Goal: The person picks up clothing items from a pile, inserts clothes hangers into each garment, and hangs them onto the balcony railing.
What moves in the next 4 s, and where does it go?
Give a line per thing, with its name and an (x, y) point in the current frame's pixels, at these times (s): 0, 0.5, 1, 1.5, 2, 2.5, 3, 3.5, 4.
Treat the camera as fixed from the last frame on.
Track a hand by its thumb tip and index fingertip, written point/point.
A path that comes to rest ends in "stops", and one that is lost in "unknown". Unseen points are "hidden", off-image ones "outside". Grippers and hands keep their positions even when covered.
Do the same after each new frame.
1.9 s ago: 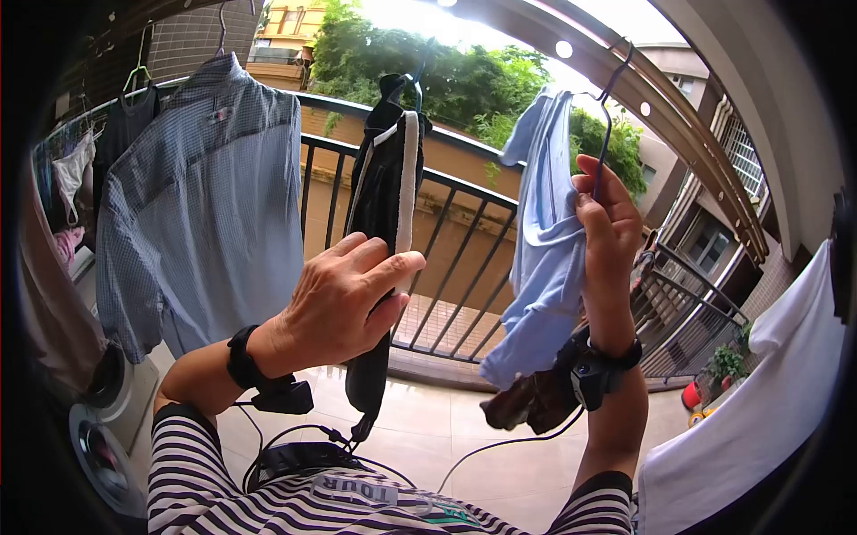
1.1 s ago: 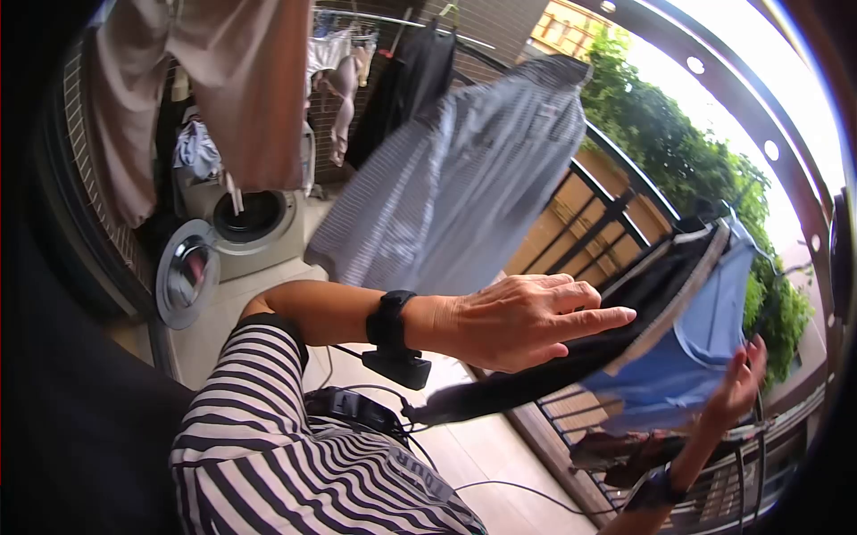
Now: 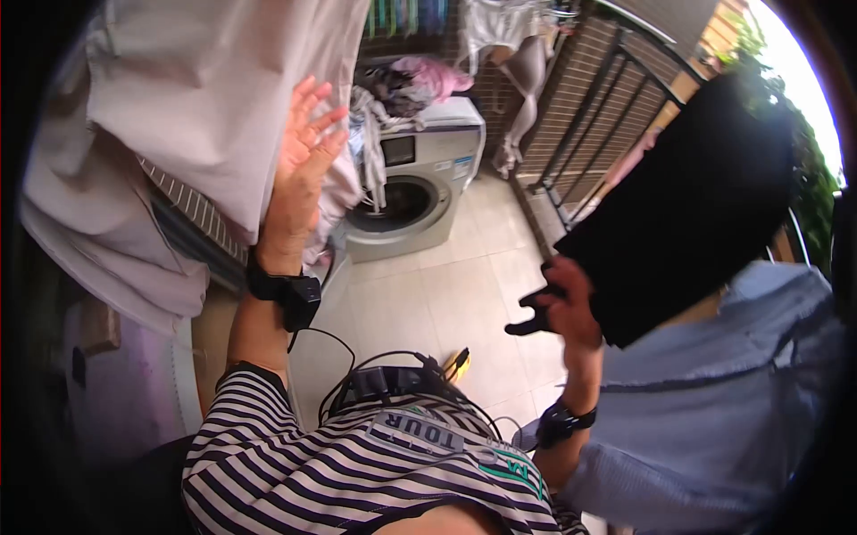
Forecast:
beige drawstring trousers: (201, 127) (82, 252) (104, 277) (234, 242) stops
white patterned underwear: (368, 147) (368, 147) (368, 147) (357, 127) (418, 114) (413, 113) (417, 92) (431, 118) (420, 105)
left hand: (341, 132)/(315, 81) (153, 111)/(121, 107) (166, 70)/(151, 59) (290, 84)/(288, 79) (349, 63)/(357, 67) (368, 41)/(369, 36) (377, 12)/outside (415, 33)/(430, 40) (379, 27)/(385, 39)
right hand: (552, 303)/(560, 269) (614, 210)/(613, 209) (443, 125)/(439, 125) (359, 105)/(363, 94) (410, 44)/(397, 44) (446, 39)/(448, 48) (454, 18)/(446, 25) (439, 37)/(442, 44) (456, 38)/(449, 41)

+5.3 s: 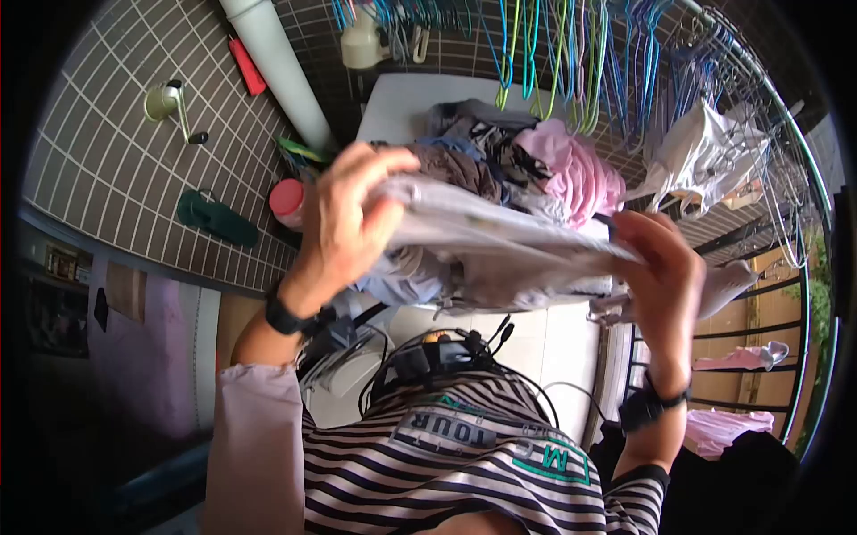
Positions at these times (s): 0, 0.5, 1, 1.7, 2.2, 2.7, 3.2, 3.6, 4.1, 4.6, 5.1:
white patterned underwear: (502, 247) (484, 261) (463, 226) (412, 225) (447, 229) (446, 234) (440, 205) (546, 251) (644, 333) (677, 375) (722, 433)
dark teal hanger: hidden hidden hidden (482, 4) (511, 36) (525, 121) (532, 165) (621, 236) (714, 315) (707, 342) (706, 399)
left hand: (388, 194)/(405, 167) (394, 252)/(416, 247) (352, 187)/(359, 198) (361, 202)/(367, 193) (400, 182)/(411, 173) (428, 155)/(437, 146) (409, 95)/(424, 80) (539, 153)/(542, 146) (685, 329)/(708, 271) (682, 299)/(688, 288) (689, 372)/(706, 353)
right hand: (621, 261)/(619, 218) (572, 273)/(569, 269) (519, 109)/(532, 119) outside (534, 34)/(539, 14) (651, 123)/(590, 130) (585, 173)/(565, 187) (628, 245)/(633, 250) (719, 308)/(711, 318) (709, 405)/(705, 396) (698, 446)/(695, 450)

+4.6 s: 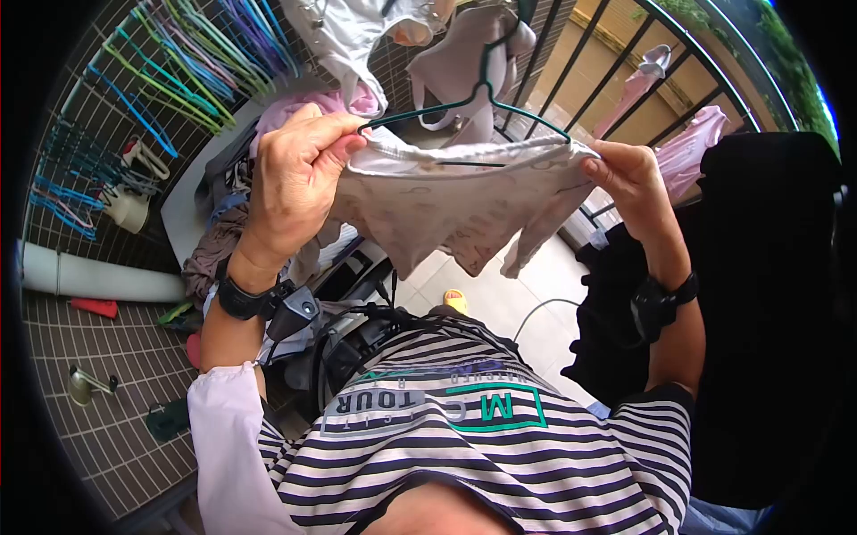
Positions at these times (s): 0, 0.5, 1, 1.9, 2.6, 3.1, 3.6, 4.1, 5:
white patterned underwear: (462, 194) (565, 205) (691, 256) (710, 197) (678, 203) stops
dark teal hanger: (475, 127) (570, 166) (722, 256) hidden hidden hidden hidden hidden hidden
blue boxer shorts: (228, 207) (228, 207) (228, 207) (228, 207) (246, 207) (227, 227) (218, 237) (215, 191) (245, 219)
brown garment: (214, 254) (214, 254) (214, 254) (214, 254) (214, 254) (260, 284) (259, 300) (262, 293) (199, 271)
left hand: (362, 141)/(362, 125) (498, 169)/(500, 133) (390, 217)/(396, 204) (336, 206)/(339, 200) (256, 232)/(237, 212) (229, 305)/(211, 296) (249, 348)/(236, 325) (231, 315)/(220, 314) (165, 224)/(170, 202)
right hand: (581, 167)/(573, 163) (630, 209)/(634, 213) (743, 296)/(737, 309) (760, 207)/(758, 212) (657, 216)/(657, 214) (374, 199)/(373, 197) (238, 226)/(236, 207) (249, 95)/(246, 94) (319, 119)/(327, 117)

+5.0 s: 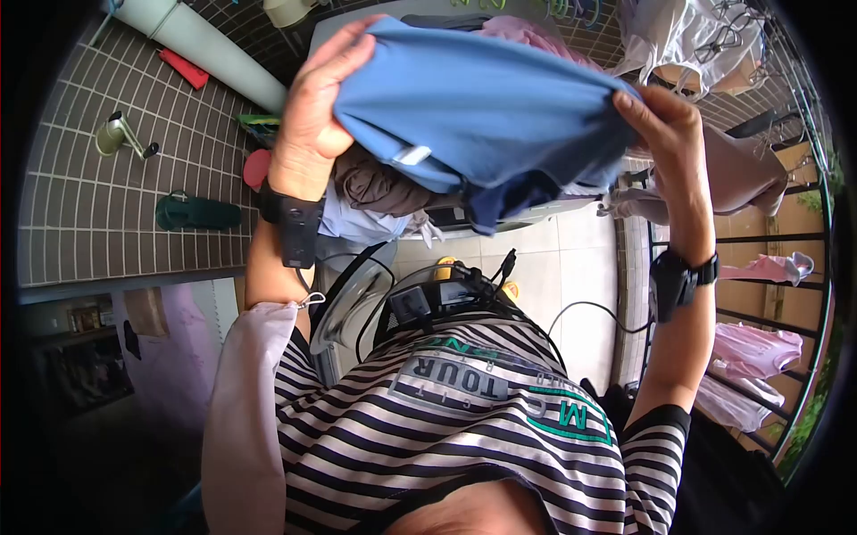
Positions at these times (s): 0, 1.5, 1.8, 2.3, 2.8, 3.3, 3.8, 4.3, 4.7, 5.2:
blue boxer shorts: (489, 120) (402, 121) (361, 128) (315, 130) (291, 126) (315, 120) (303, 130) (298, 128) (314, 147) (389, 135)
black hanger: hidden hidden hidden outside outside outside outside outside (383, 36) (440, 41)
left hand: (365, 37)/(385, 20) (342, 125)/(364, 105) (401, 157)/(395, 126) (314, 141)/(315, 131) (303, 129)/(299, 121) (351, 110)/(350, 104) (340, 123)/(340, 117) (336, 123)/(336, 117) (321, 90)/(316, 103) (429, 59)/(440, 57)
right hand: (617, 98)/(613, 97) (523, 77)/(504, 57) (424, 83)/(428, 68) outside outside outside outside outside (420, 45)/(410, 17) (626, 2)/(555, 69)

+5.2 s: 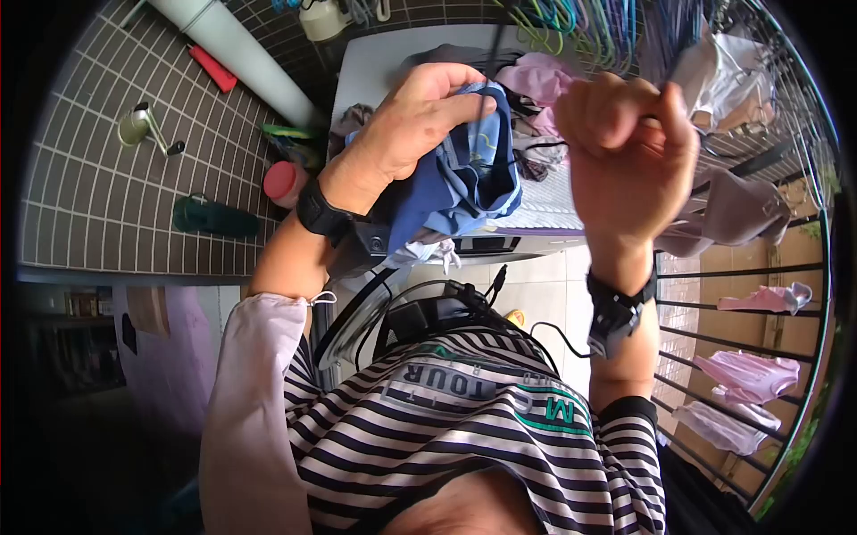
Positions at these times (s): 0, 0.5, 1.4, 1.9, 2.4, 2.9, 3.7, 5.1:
blue boxer shorts: (458, 174) (455, 164) (607, 224) (671, 306) (691, 396) (722, 428) (723, 505) (717, 453)
black hanger: (549, 114) (588, 180) (737, 239) (778, 300) (741, 371) (754, 424) (715, 517) hidden
left hand: (494, 105)/(500, 102) (436, 94)/(445, 84) (570, 151)/(620, 134) (701, 211)/(729, 221) (694, 356)/(712, 346) (730, 381)/(757, 355) (663, 329)/(672, 328) (483, 162)/(485, 161)
right hand: (679, 90)/(620, 143) (584, 172)/(583, 183) (733, 232)/(716, 226) (744, 368)/(760, 350) (719, 432)/(721, 430) (720, 455)/(718, 459) (712, 516)/(705, 522) (730, 447)/(732, 447)

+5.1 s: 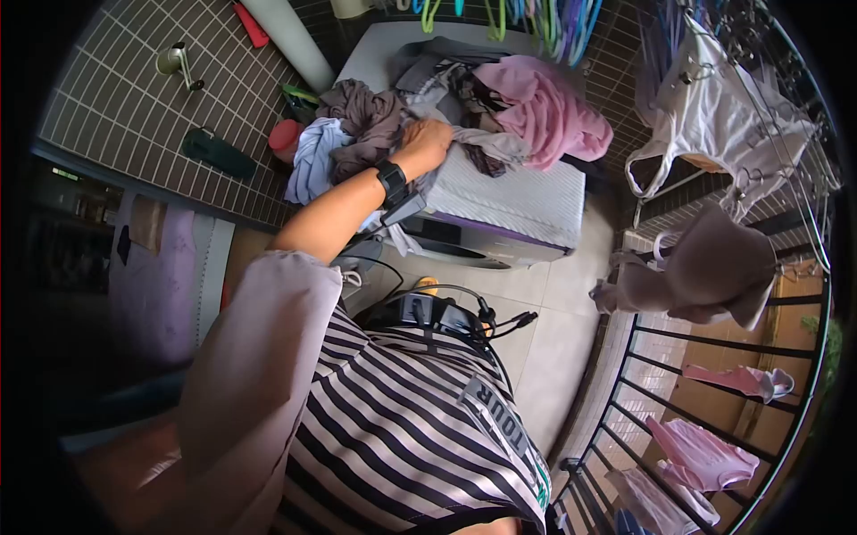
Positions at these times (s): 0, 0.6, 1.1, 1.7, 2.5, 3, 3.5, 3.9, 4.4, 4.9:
brown garment: (368, 123) (347, 157) (332, 162) (293, 125) (331, 107) (411, 141) (408, 156) (444, 150) (390, 150) (388, 167)
pale blue garment: (319, 160) (319, 160) (319, 160) (310, 134) (365, 78) stops
left hand: (440, 147)/(442, 147) (318, 132)/(313, 110) (291, 145)/(297, 130) (240, 104)/(259, 88) (247, 88)/(285, 77) (281, 104)/(327, 78) (364, 134)/(386, 89) (343, 114)/(347, 91) (281, 111)/(345, 76) (359, 131)/(380, 98)
right hand: (651, 529)/(654, 529) (484, 265)/(484, 259) (359, 143)/(366, 114) (352, 162)/(360, 157) (341, 106)/(363, 73) (541, 55)/(549, 59) (436, 123)/(442, 126) (563, 38)/(551, 39) (428, 154)/(446, 125) (355, 176)/(385, 110)

